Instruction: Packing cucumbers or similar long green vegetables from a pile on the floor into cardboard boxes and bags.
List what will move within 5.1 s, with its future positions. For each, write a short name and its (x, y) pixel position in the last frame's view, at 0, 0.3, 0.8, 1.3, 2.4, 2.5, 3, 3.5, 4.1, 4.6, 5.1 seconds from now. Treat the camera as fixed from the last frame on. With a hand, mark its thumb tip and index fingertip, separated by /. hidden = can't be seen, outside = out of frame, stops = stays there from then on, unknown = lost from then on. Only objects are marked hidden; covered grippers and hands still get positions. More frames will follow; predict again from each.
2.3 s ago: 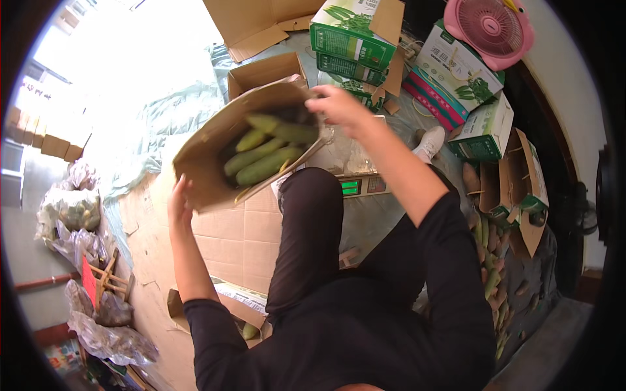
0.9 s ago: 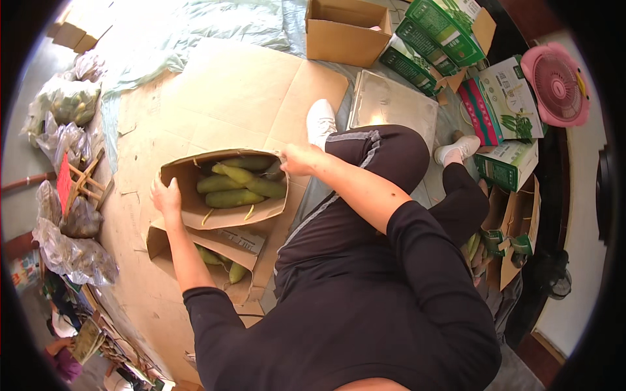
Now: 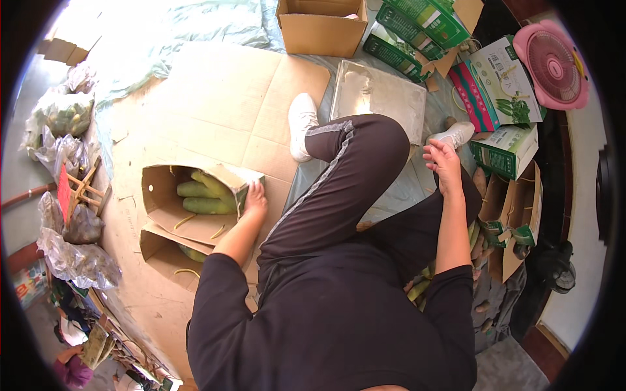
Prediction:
green and white cardboard box with yellow handles: (522, 220) (522, 220) (522, 220) (522, 220) (522, 220) (522, 220) (522, 220) (533, 209) (526, 218) (526, 215) (534, 226)
left hand: (264, 204)/(258, 197) (265, 212)/(261, 209) (300, 127)/(308, 113) (284, 123)/(284, 115) (285, 98)/(286, 93) (303, 81)/(307, 77) (363, 75)/(367, 72) (354, 72)/(354, 71) (358, 71)/(359, 70) stops
right hand: (432, 147)/(430, 141) (429, 150)/(426, 145) (419, 154)/(417, 149) (418, 154)/(416, 149) (439, 144)/(437, 134) (462, 149)/(461, 138) (504, 207)/(509, 208) (512, 223)/(518, 229) (499, 223)/(502, 222) (500, 213)/(508, 211) (517, 243)/(522, 247)

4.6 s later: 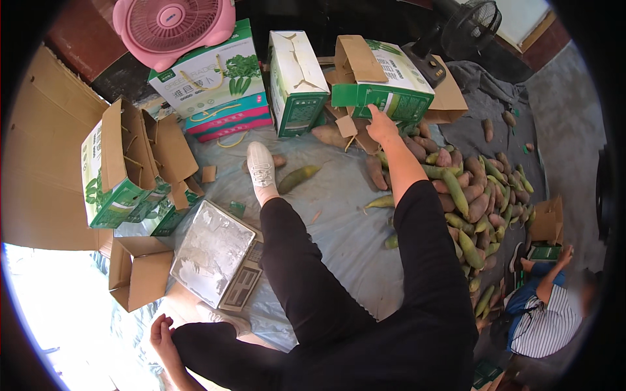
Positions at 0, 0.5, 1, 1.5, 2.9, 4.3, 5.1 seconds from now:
green and white cardboard box with yellow handles: (383, 78) (393, 88) (314, 117) (164, 289) (192, 270) (187, 266) (180, 283)
plump brown root vegetable: hidden hidden hidden hidden (458, 302) (446, 289) (168, 251)
left hand: (163, 323)/(164, 316) (164, 326)/(163, 318) (165, 321)/(138, 303) (173, 337)/(168, 329) (194, 303)/(190, 293) (189, 304)/(187, 296) (195, 306)/(188, 296)
right hand: (370, 124)/(371, 108) (411, 125)/(419, 118) (478, 121)/(471, 97) (196, 279)/(182, 262) (376, 291)/(376, 288) (441, 299)/(455, 287) (194, 267)/(171, 242)

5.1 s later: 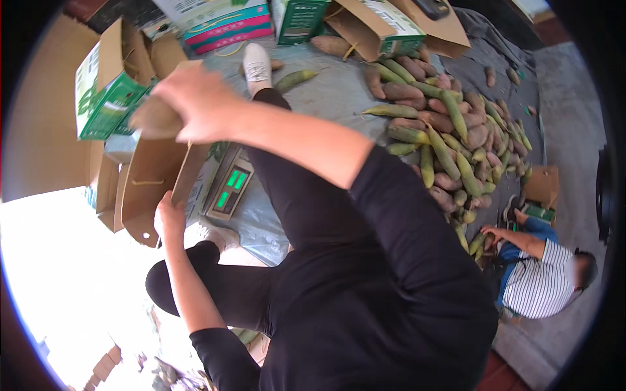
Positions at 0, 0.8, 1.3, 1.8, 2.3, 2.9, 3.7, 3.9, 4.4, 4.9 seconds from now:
green and white cardboard box with yellow handles: (166, 176) (168, 162) (169, 162) (172, 160) (174, 159) (172, 155) (161, 164) (170, 156) (174, 159) (177, 159)
plump brown root vegetable: (156, 117) hidden hidden hidden hidden (186, 160) stops
thick dark green vegetable: (408, 135) (408, 135) (408, 135) (417, 138) (412, 136) (363, 66) (188, 129) stops
right hand: (182, 128)/(162, 97) (185, 125)/(175, 117) (367, 121)/(363, 114) (394, 137)/(392, 126) (399, 141)/(395, 134) (367, 70)/(376, 52) (171, 130)/(163, 113) (228, 79)/(225, 69) (354, 130)/(356, 123) (373, 124)/(374, 119)

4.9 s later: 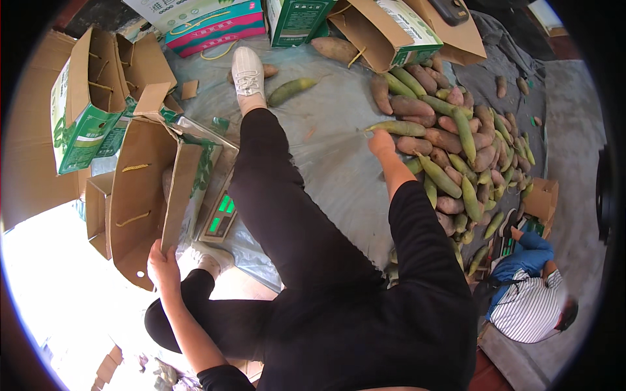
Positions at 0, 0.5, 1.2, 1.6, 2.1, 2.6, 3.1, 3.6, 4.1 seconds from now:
green and white cardboard box with yellow handles: (159, 197) (160, 197) (148, 198) (149, 198) (144, 215) (150, 199) (157, 198) stops
tapered green vegetable with thin root: (398, 128) (397, 131) (358, 110) (80, 175) (71, 273) hidden hidden hidden hidden
right hand: (374, 140)/(375, 133) (367, 137)/(369, 141) (390, 93)/(389, 101) (94, 93)/(95, 99) (68, 216)/(77, 215) (177, 162)/(173, 150) (390, 146)/(391, 143) (406, 153)/(405, 148) (409, 154)/(412, 158)

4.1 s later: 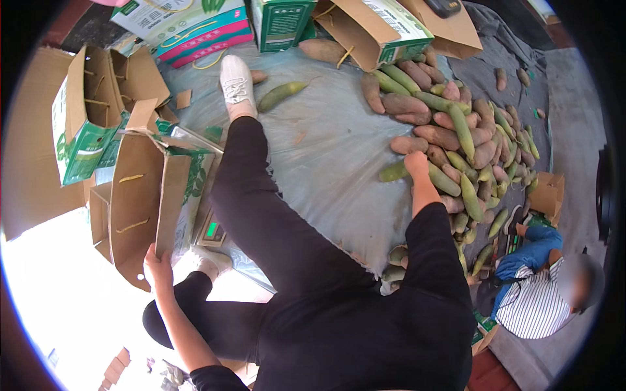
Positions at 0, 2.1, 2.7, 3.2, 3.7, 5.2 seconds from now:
long pale green vegetable with thin root: (442, 180) hidden hidden (166, 206) stops
medium green vegetable: (394, 172) (394, 172) (394, 172) (397, 169) (364, 160) (155, 209)
left hand: (164, 252)/(162, 247) (166, 252)/(162, 247) (170, 247)/(168, 242) (171, 251)/(168, 245) (175, 249)/(173, 240) (173, 249)/(165, 239)
right hand: (408, 154)/(411, 158) (331, 141)/(330, 143) (396, 169)/(401, 174) (389, 164)/(392, 169) (368, 165)/(366, 166) (216, 155)/(211, 149)

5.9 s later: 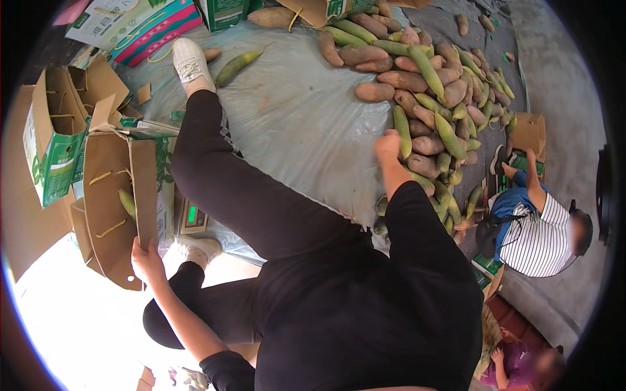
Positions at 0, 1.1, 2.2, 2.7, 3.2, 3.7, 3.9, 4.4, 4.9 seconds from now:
long slender green vegetable: (402, 132) (369, 120) (103, 188) (123, 181) stops
right hand: (382, 136)/(387, 132) (366, 131)/(368, 133) (112, 237)/(117, 236) (152, 156)/(144, 140) (349, 145)/(350, 136) (412, 165)/(409, 159) (410, 163)/(410, 161) (414, 155)/(413, 151) (416, 153)/(412, 137)

